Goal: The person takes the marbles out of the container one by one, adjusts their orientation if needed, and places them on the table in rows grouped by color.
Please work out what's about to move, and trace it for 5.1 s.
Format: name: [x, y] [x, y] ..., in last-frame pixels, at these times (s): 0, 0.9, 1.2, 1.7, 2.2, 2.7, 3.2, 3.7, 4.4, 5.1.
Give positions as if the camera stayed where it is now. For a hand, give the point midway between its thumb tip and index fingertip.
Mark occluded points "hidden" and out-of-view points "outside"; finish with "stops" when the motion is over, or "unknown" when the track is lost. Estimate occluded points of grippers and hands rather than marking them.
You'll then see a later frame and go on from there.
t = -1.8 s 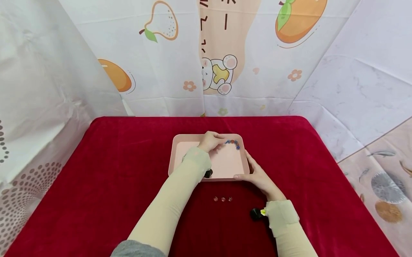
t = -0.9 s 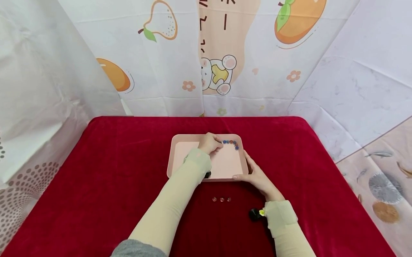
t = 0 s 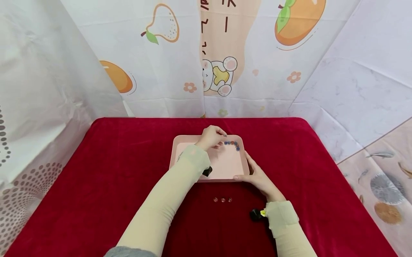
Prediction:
blue glass marble: hidden [248, 149] [250, 155] [250, 176] [245, 193] [236, 207] [233, 211] stops
left hand: [227, 138] [251, 152] [252, 160] [252, 180] [246, 199] [237, 214] [234, 218] [233, 218] [234, 213] [243, 171]

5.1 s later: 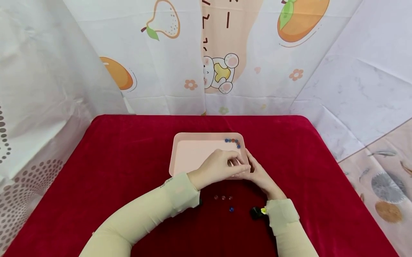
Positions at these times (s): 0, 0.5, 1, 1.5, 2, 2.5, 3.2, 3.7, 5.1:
left hand: [244, 170] [242, 151] [238, 135] [233, 132] [229, 136] [228, 141] [227, 143] [227, 143] [229, 140]

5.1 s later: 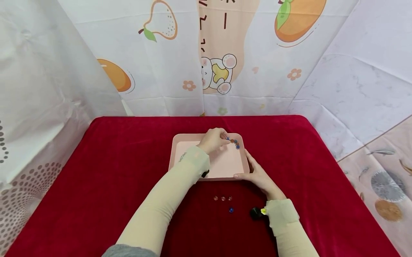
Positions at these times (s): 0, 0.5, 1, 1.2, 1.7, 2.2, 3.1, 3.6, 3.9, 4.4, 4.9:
blue glass marble: [228, 138] [227, 138] [226, 137] [228, 138] [230, 146] [228, 152] [223, 174] [222, 188] [224, 202] [224, 206] [224, 208]
left hand: [228, 141] [228, 140] [228, 138] [230, 140] [232, 148] [231, 155] [225, 177] [224, 192] [225, 206] [225, 211] [225, 213]

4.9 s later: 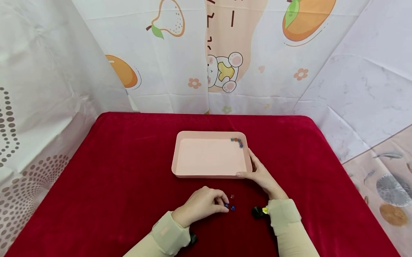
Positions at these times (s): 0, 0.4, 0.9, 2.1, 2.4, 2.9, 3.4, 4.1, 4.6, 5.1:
left hand: [227, 210] [227, 212] [227, 212] [224, 195] [226, 179] [234, 156] [236, 143] [239, 140] [241, 144] [243, 147]

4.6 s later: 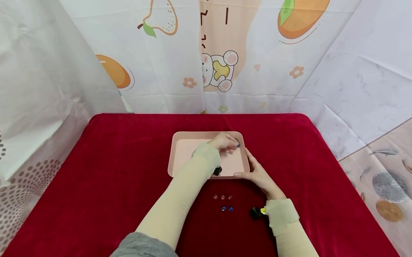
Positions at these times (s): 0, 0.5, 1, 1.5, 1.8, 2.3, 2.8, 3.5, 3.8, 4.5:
blue glass marble: [238, 146] [238, 145] [238, 145] hidden hidden hidden hidden [236, 150] [234, 155] [226, 169]
left hand: [238, 144] [239, 147] [240, 149] [239, 148] [239, 146] [240, 145] [242, 147] [238, 152] [235, 158] [226, 173]

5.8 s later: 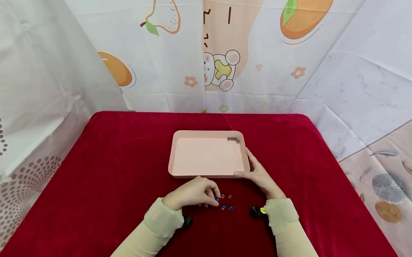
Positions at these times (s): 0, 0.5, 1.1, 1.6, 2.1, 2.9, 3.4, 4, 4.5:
left hand: [217, 205] [216, 210] [217, 211] [217, 211] [215, 199] [221, 157] [230, 142] stops

